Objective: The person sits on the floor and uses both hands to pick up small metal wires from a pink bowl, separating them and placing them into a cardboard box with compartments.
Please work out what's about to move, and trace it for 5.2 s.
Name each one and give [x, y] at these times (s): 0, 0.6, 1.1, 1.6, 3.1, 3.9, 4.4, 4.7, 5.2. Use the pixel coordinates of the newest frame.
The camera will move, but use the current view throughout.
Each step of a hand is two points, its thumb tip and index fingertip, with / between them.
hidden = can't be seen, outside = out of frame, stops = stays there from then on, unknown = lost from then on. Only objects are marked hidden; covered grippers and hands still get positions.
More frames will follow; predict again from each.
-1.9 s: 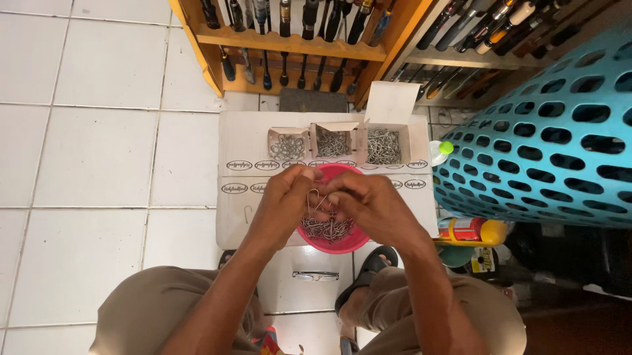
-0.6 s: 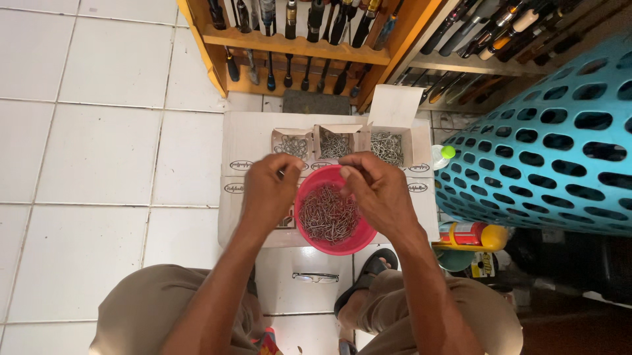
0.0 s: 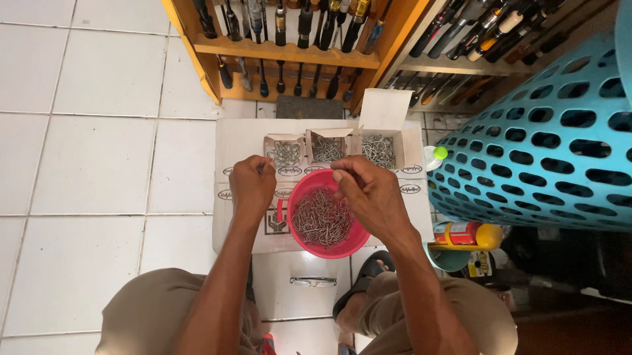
silver fish hook: hidden hidden [302, 180] [294, 178] [322, 194] [322, 194] hidden hidden hidden
left hand: [269, 167]/[273, 166] [274, 164]/[280, 149] [297, 185]/[317, 170] [288, 174]/[306, 167] [321, 199]/[325, 198] [321, 197]/[325, 191] [322, 191]/[327, 190] [318, 184]/[327, 189] [317, 185]/[323, 191]
right hand: [338, 174]/[327, 167] [335, 187]/[324, 181] [329, 214]/[317, 198] [330, 214]/[325, 211] [343, 198]/[332, 198] [348, 188]/[333, 187] [334, 203]/[332, 204] [331, 199]/[331, 201] [330, 195]/[329, 196]

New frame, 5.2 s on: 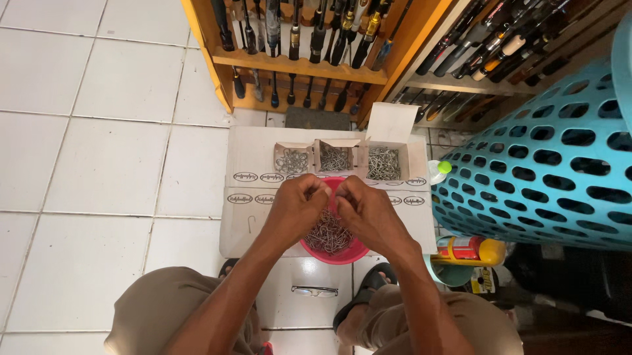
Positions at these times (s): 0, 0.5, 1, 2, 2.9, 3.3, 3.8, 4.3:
silver fish hook: hidden hidden hidden hidden [321, 181] [330, 195] [328, 191] [328, 188]
silver fish hook: [332, 193] [279, 166] [284, 167] hidden hidden hidden hidden hidden
left hand: [325, 191]/[330, 198] [275, 166]/[279, 168] [280, 166]/[284, 165] [294, 171]/[303, 157] [320, 182]/[326, 182] [326, 196]/[334, 197] [323, 194]/[329, 197] [322, 191]/[329, 194]
right hand: [337, 202]/[336, 203] [346, 194]/[338, 191] [346, 195]/[338, 193] [328, 219]/[323, 216] [341, 200]/[332, 199] [343, 197]/[332, 195] [347, 202]/[337, 198] [348, 204]/[338, 197]

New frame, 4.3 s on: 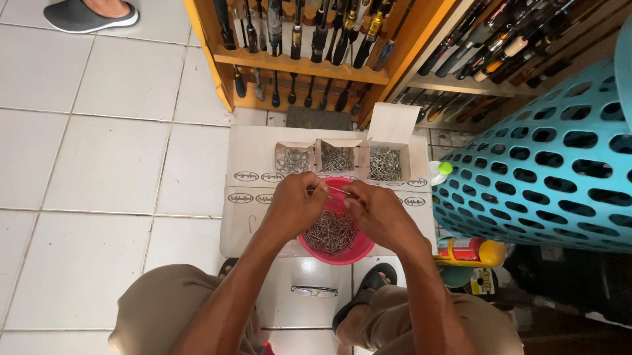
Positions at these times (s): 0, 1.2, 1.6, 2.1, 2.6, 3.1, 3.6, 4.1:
silver fish hook: [340, 190] [339, 183] [345, 196] [336, 192] [285, 167] [287, 163] hidden hidden
left hand: [323, 191]/[329, 194] [320, 186]/[327, 189] [328, 201]/[329, 205] [330, 189]/[332, 194] [281, 165]/[286, 171] [284, 165]/[289, 163] [301, 161]/[310, 159] [310, 167]/[320, 169]
right hand: [349, 204]/[339, 197] [343, 191]/[342, 195] [354, 193]/[352, 196] [341, 200]/[340, 205] [343, 196]/[341, 200] [341, 197]/[340, 202] [327, 230]/[315, 211] [332, 215]/[326, 216]

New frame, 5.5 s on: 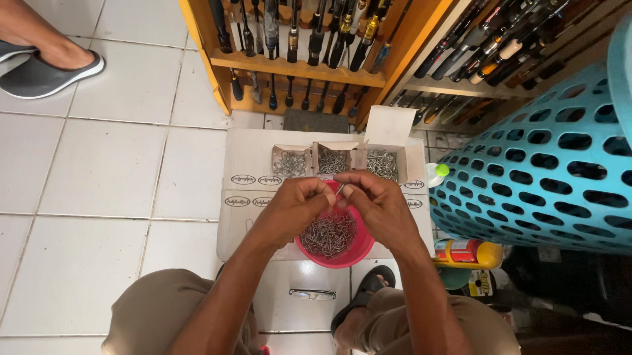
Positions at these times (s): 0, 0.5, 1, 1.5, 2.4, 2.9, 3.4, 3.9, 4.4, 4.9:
silver fish hook: [335, 192] [327, 180] [313, 173] hidden hidden hidden hidden [334, 205] [333, 195] [322, 184]
silver fish hook: [340, 187] [338, 186] [352, 169] [351, 156] hidden hidden hidden hidden hidden hidden
silver fish hook: hidden hidden hidden hidden hidden hidden [340, 216] [343, 201] [338, 193] [345, 185]
left hand: [336, 197]/[338, 202] [321, 173]/[330, 186] [304, 164]/[316, 174] [297, 162]/[310, 172] [303, 165]/[315, 174] [304, 166]/[315, 177] [319, 180]/[325, 191] [330, 204]/[335, 210] [330, 200]/[337, 208] [320, 187]/[329, 192]
right hand: [347, 188]/[336, 177] [350, 183]/[346, 179] [361, 171]/[362, 169] [355, 161]/[356, 153] [320, 228]/[312, 218] [335, 233]/[331, 229] [345, 217]/[335, 218] [352, 200]/[340, 193] [346, 195]/[331, 182] [359, 182]/[352, 176]

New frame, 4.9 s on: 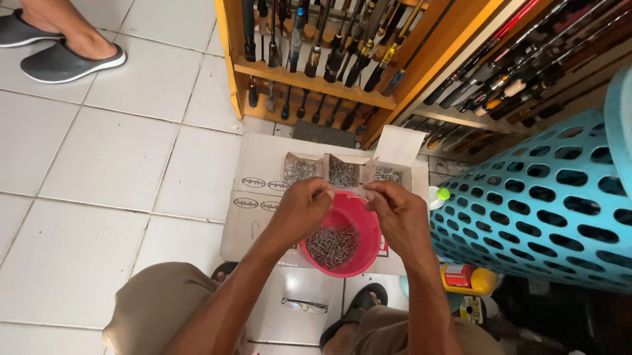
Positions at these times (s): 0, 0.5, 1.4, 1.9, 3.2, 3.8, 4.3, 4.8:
silver fish hook: [355, 196] [363, 183] hidden hidden hidden hidden hidden hidden
silver fish hook: hidden hidden hidden hidden [349, 191] [348, 194] [407, 183] [400, 185]
left hand: [332, 195]/[339, 201] [328, 187]/[334, 192] [325, 182]/[330, 187] [327, 185]/[332, 190] [336, 200]/[342, 206] [334, 202]/[342, 210] [317, 194]/[331, 185] [317, 193]/[330, 185]
right hand: [369, 194]/[363, 188] [366, 184]/[365, 183] [346, 195]/[339, 192] [318, 244]/[320, 238] [356, 199]/[351, 185] [357, 194]/[349, 185] [409, 184]/[407, 183] [403, 189]/[404, 182]

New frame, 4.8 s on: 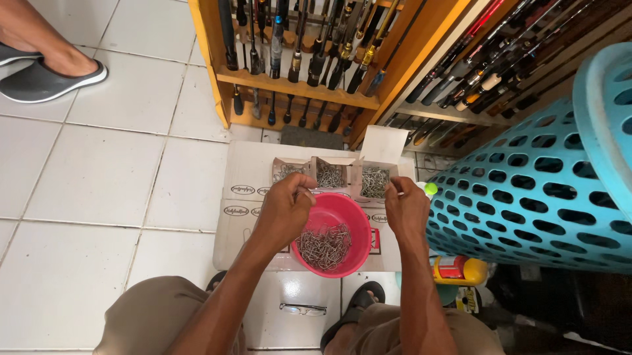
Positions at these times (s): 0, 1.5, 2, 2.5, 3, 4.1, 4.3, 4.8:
left hand: [304, 196]/[317, 187] [310, 193]/[320, 190] [312, 195]/[321, 193] [312, 194]/[322, 192] [322, 199]/[330, 205] [326, 202]/[332, 214] [326, 202]/[332, 214] [324, 200]/[332, 206]
right hand: [390, 186]/[391, 180] [325, 238]/[315, 235] [318, 248]/[319, 243] [318, 238]/[320, 237] [333, 204]/[324, 200] [339, 196]/[334, 190] stops

